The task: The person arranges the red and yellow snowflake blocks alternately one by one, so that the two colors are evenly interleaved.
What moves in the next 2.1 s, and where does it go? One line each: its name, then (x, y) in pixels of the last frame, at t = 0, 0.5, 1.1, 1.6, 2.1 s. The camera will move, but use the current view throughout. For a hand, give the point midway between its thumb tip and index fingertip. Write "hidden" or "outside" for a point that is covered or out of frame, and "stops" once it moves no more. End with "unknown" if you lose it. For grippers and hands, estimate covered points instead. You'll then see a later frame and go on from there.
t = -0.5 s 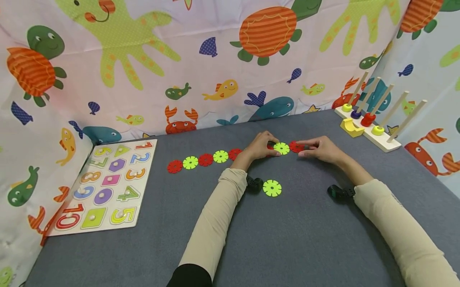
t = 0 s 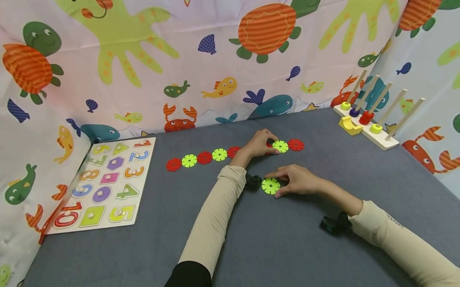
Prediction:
yellow snowflake block: (271, 186) (278, 190) (307, 151) (312, 142) (311, 143)
left hand: (280, 146) (289, 145) (294, 144) stops
right hand: (270, 186) (277, 190) (307, 152) (311, 143) (311, 143)

